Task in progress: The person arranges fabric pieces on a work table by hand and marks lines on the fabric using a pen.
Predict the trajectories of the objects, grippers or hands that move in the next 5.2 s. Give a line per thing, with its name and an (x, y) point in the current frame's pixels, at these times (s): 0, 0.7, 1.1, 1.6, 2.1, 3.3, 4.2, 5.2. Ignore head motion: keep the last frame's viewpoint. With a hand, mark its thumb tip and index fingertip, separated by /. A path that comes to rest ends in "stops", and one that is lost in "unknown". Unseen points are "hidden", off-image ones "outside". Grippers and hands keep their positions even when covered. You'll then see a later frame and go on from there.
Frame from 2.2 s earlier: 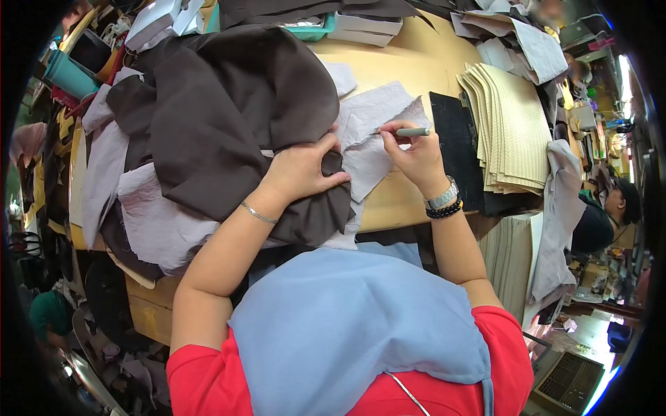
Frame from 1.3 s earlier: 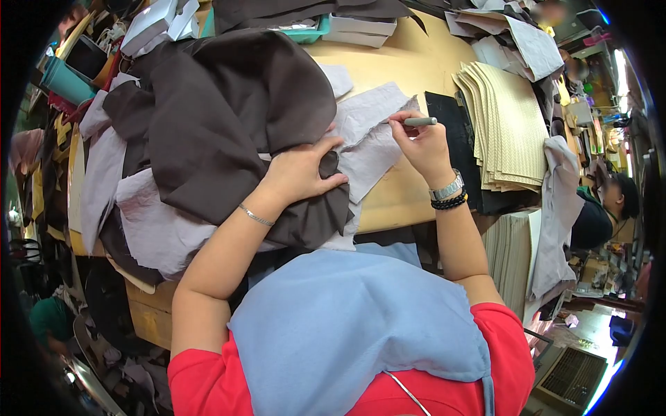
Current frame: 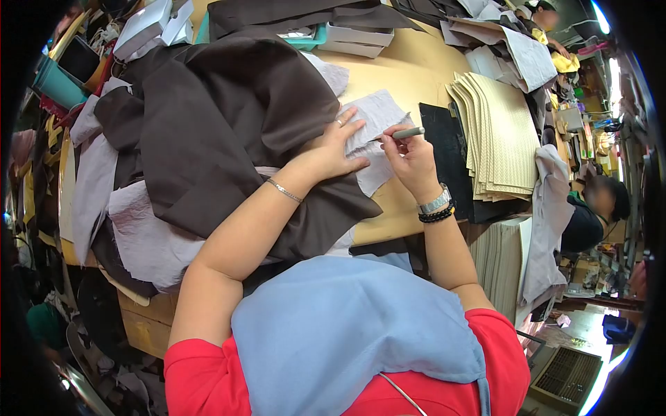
grey marking pen: (403, 134) (402, 134) (396, 135) (420, 126) (432, 117) (440, 121) stops
left hand: (365, 165)/(362, 125) (363, 165)/(363, 124) (366, 166)/(363, 124) (366, 167)/(378, 138) (363, 165)/(375, 140) (368, 165)/(381, 129) (382, 130)/(377, 121) (333, 185)/(327, 168)
right hand: (384, 141)/(386, 133) (383, 140)/(385, 135) (380, 141)/(382, 136) (405, 128)/(408, 124) (419, 118)/(422, 116) (396, 146)/(397, 133) (397, 144)/(398, 136) (401, 144)/(412, 115)

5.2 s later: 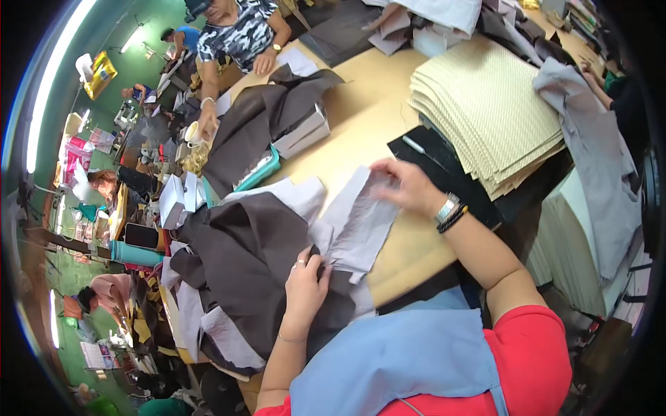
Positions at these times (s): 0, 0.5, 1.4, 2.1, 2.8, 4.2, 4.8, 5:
dark brown and lavender fabric piece: (286, 250) (340, 170) (242, 124) stops
dark brown and lavender fabric piece: (213, 328) (213, 328) (200, 316) (273, 279) (262, 263) (324, 256) (286, 221) (241, 33)
left hand: (334, 267)/(324, 256) (352, 305)/(334, 297) (262, 278)/(261, 269) (265, 282)/(258, 279) (324, 300)/(331, 291) (289, 322)/(291, 304) (289, 265)/(246, 238) (326, 242)/(303, 214)
right hand: (373, 204)/(368, 172) (322, 83)/(304, 65) (372, 256)/(364, 229) (367, 218)/(360, 192) (333, 305)/(272, 295) (331, 149)/(344, 114) (306, 178)/(261, 161) (294, 31)/outside

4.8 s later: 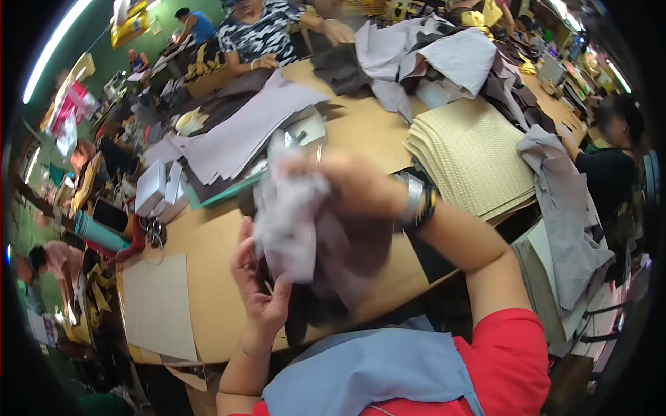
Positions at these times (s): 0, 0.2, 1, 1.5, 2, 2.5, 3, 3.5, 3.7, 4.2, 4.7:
dark brown and lavender fabric piece: (307, 229) (299, 41) (384, 49) (384, 49) (384, 49) (384, 49) (384, 49) (384, 49) (384, 49) hidden hidden
dark brown and lavender fabric piece: (458, 60) (458, 60) (440, 83) (362, 188) (356, 194) (352, 236) (362, 129) (361, 126) (360, 125) (366, 199) (368, 280)
dark brown and lavender fabric piece: hidden hidden hidden (458, 56) (451, 58) (388, 99) (357, 198) (355, 196) (354, 192) (359, 215) (396, 226)
dark brown and lavender fabric piece: hidden hidden hidden hidden hidden hidden (494, 68) (492, 68) (497, 68) (372, 102) (331, 176)
left hand: (292, 274)/(254, 240) (320, 257)/(304, 227) (362, 244)/(345, 218) (349, 238)/(344, 227) (339, 228)/(339, 223) (319, 228)/(341, 218) (331, 236)/(327, 230) (335, 234)/(331, 230) (335, 232)/(333, 229) (343, 222)/(345, 218) (337, 233)/(327, 225)
right hand: (320, 193)/(286, 167) (336, 55)/(329, 13) (467, 97)/(456, 79) (461, 70)/(474, 49) (483, 60)/(489, 60) (388, 169)/(373, 147) (490, 87)/(498, 64) (499, 80)/(500, 74) (512, 56)/(514, 51) (405, 163)/(393, 140) (381, 260)/(373, 219)

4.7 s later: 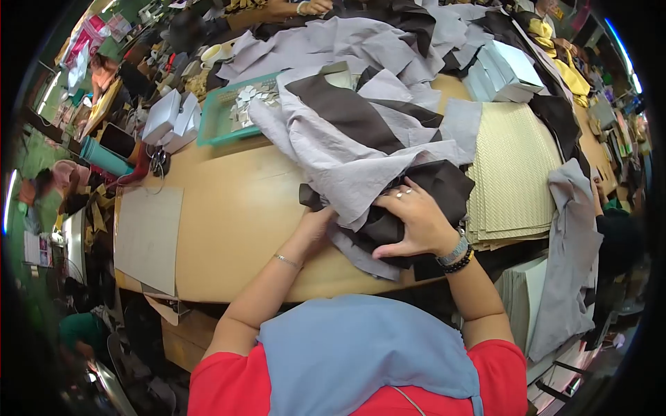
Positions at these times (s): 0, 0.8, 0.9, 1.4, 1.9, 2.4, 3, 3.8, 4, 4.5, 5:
dark brown and lavender fabric piece: (359, 255) (367, 253) (367, 253) hidden hidden hidden hidden (139, 271) (147, 285) stops
dark brown and lavender fabric piece: (401, 213) (405, 221) (404, 219) (412, 128) (409, 125) (412, 128) (249, 165) (140, 206) stops
dark brown and lavender fabric piece: (349, 140) (349, 143) (349, 144) (366, 177) (362, 192) (368, 189) (198, 246) (159, 324) (159, 324) (189, 291) (192, 273)
left hand: (339, 202)/(332, 190) (340, 203)/(336, 190) (339, 203)/(334, 191) (337, 199)/(337, 193) (340, 196)/(342, 188) (345, 196)/(348, 189) (154, 210)/(170, 199) (165, 228)/(162, 217) (193, 244)/(194, 234) (155, 230)/(156, 224) (108, 218)/(99, 208)
right hand: (374, 247)/(378, 201) (412, 151)/(422, 146) (425, 133)/(432, 132) (362, 262)/(353, 249) (410, 159)/(412, 146) (451, 152)/(452, 148) (357, 149)/(351, 136) (228, 401)/(157, 400) outside/(164, 407) (280, 286)/(281, 265) (317, 191)/(332, 188)

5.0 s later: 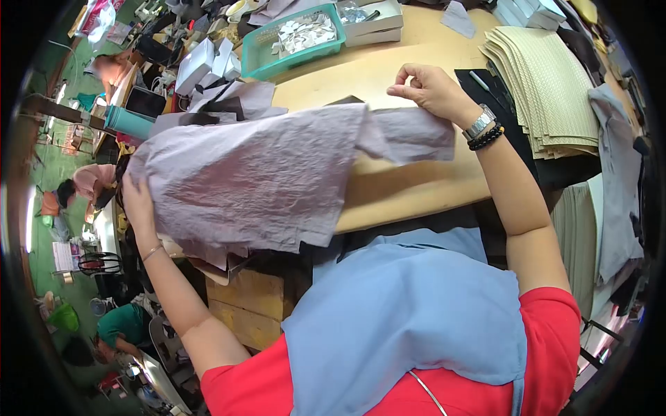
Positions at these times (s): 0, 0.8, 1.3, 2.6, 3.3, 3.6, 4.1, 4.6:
dark brown and lavender fabric piece: (234, 102) (234, 102) (234, 102) (234, 102) (234, 102) (234, 102) (234, 102) (200, 158)
dark brown and lavender fabric piece: (260, 177) (274, 187) (279, 183) (295, 173) (286, 171) (263, 171) (337, 32) (383, 55)
left hand: (141, 174)/(129, 167) (308, 232)/(309, 229) (371, 143)/(365, 134) (372, 177)/(364, 167) (373, 173)/(362, 161) (385, 162)/(376, 158) (352, 183)/(328, 154) (298, 164)/(295, 158)
right hand: (391, 92)/(403, 92) (426, 104)/(429, 95) (425, 107)/(428, 79) (454, 137)/(456, 114) (418, 135)/(431, 101) (378, 214)/(377, 162) outside (386, 136)/(385, 98)

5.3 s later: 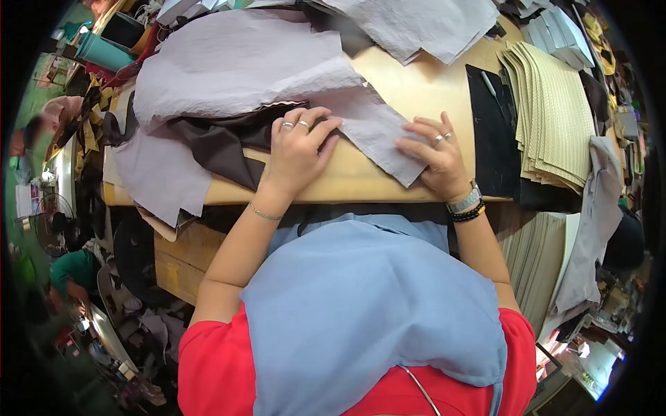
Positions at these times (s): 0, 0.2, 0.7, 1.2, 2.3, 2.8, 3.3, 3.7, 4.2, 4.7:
dark brown and lavender fabric piece: (250, 88) (257, 84) (251, 81) (244, 75) (209, 62) (208, 88) (144, 102) (91, 143) (209, 116) (231, 101)
left hand: (335, 140)/(337, 122) (346, 136)/(348, 126) (347, 130)/(341, 131) (227, 97)/(203, 69) (102, 53)/(101, 49) (98, 67)/(104, 48) unknown
right hand: (415, 154)/(400, 144) (414, 148)/(412, 144) (417, 133)/(428, 148) (444, 132)/(443, 135) (420, 86)/(417, 76) (408, 161)/(410, 145) (299, 87)/(267, 47) (236, 273)/(227, 274) (386, 145)/(380, 138) (424, 138)/(425, 106)

